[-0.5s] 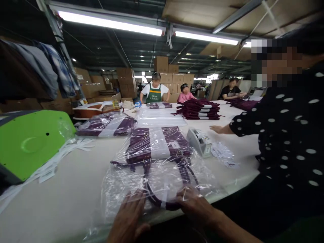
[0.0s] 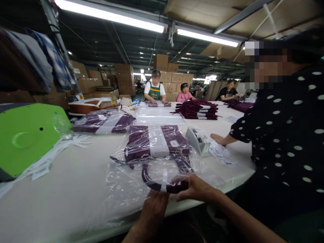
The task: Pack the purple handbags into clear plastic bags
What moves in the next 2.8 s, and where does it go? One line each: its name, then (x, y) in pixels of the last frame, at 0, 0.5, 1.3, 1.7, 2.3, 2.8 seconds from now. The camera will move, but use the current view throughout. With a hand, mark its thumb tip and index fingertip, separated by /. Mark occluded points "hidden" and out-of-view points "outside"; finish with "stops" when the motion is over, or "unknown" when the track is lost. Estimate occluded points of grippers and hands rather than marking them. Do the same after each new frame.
left hand: (165, 199)/(171, 193) (163, 223)/(161, 227) outside/(88, 233) unknown
right hand: (174, 196)/(170, 186) (163, 196)/(158, 183) (212, 226)/(212, 208) (200, 171)/(196, 162) (145, 152)/(146, 145) (152, 143)/(154, 138)

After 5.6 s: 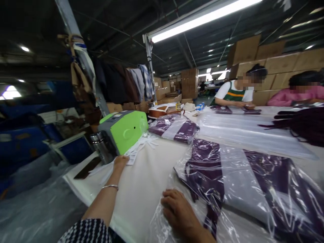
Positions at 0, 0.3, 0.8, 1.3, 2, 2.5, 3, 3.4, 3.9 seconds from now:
clear plastic bag: (238, 206) (237, 206) (236, 205) (245, 222) stops
white label backing strip: (131, 159) (130, 162) (126, 159) (172, 183) (222, 215) outside outside outside outside
white barcode sticker: hidden hidden hidden (177, 175) (221, 213) (241, 237) outside outside outside
right hand: (166, 212)/(160, 206) (166, 212)/(160, 207) (165, 211)/(160, 207) (187, 177)/(181, 178) (225, 206)/(224, 215) outside/(249, 242) outside outside outside

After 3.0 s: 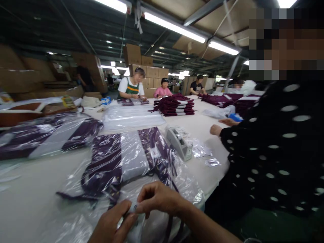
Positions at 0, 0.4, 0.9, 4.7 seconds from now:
white label backing strip: (134, 213) (124, 218) (117, 223) hidden
white barcode sticker: (135, 207) (131, 206) (126, 209) (109, 148)
left hand: (136, 212)/(132, 222) (132, 209)/(128, 219) (127, 214)/(123, 222) unknown
right hand: (136, 214)/(141, 206) (134, 211)/(137, 206) (130, 213)/(129, 213) outside

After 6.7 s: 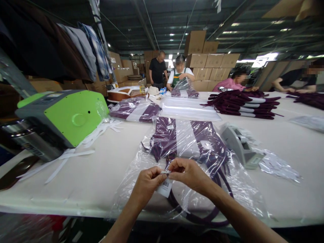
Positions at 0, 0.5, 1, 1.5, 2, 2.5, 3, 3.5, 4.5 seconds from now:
white label backing strip: (165, 184) (165, 185) (169, 173) (165, 167) (177, 156) (175, 154) (176, 152) (176, 155) (210, 187)
white barcode sticker: (165, 173) (168, 176) (172, 171) (173, 168) (143, 189) (142, 190) (142, 190) (128, 202) (148, 227)
white barcode sticker: (164, 188) (164, 190) hidden hidden hidden hidden hidden hidden (215, 186)
left hand: (167, 175)/(167, 178) (167, 176)/(164, 183) (169, 177)/(165, 181) (168, 167)/(163, 174) (179, 158)/(175, 157) (178, 155)/(174, 158) (179, 149)/(174, 156) (177, 153)/(172, 158) (211, 190)/(201, 193)
right hand: (170, 176)/(170, 174) (170, 180)/(172, 178) (176, 167)/(177, 168) (175, 166)/(177, 169) (149, 187)/(145, 188) (155, 187)/(153, 185) (148, 198)/(150, 196) outside (220, 193)/(221, 192)

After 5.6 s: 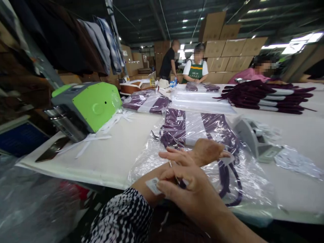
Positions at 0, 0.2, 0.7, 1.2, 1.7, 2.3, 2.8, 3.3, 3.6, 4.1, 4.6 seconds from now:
purple handbag: (195, 132) (195, 132) (195, 132) (195, 132) (195, 134) (193, 137) (193, 136) (197, 129) (195, 127) (193, 121) (195, 122)
clear plastic bag: (198, 153) (198, 153) (198, 153) (198, 153) (195, 150) (193, 152) (193, 153) (195, 150) (193, 146) (191, 139) (193, 142)
white label backing strip: (227, 157) hidden hidden hidden hidden hidden hidden (100, 149) stops
white barcode sticker: hidden hidden hidden hidden (154, 140) (160, 128) (160, 127) (144, 161) (139, 180) (138, 172) (129, 194)
white barcode sticker: (154, 186) hidden hidden hidden (140, 151) (146, 136) (148, 135) (126, 167) (123, 172) (118, 181) hidden
right hand: (158, 184)/(158, 186) (163, 164)/(161, 147) (245, 160)/(240, 155) (229, 146)/(227, 141) (213, 137)/(218, 132) (211, 120)/(216, 116) (212, 122)/(220, 119) (194, 149)/(194, 135) (189, 139)/(191, 128) (192, 138)/(193, 126) (210, 198)/(201, 188)

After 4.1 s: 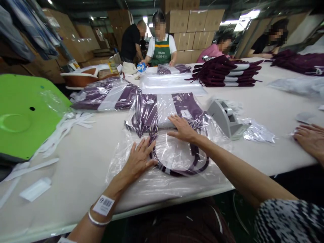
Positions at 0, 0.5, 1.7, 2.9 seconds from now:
white barcode sticker: (104, 205) outside (107, 223) (108, 237)
left hand: (158, 161)/(156, 142) (154, 178)/(155, 178) (161, 165)/(162, 164) (165, 173)/(169, 172)
right hand: (168, 134)/(168, 119) (196, 206)/(186, 193) (164, 170)/(162, 164) (177, 165)/(173, 164)

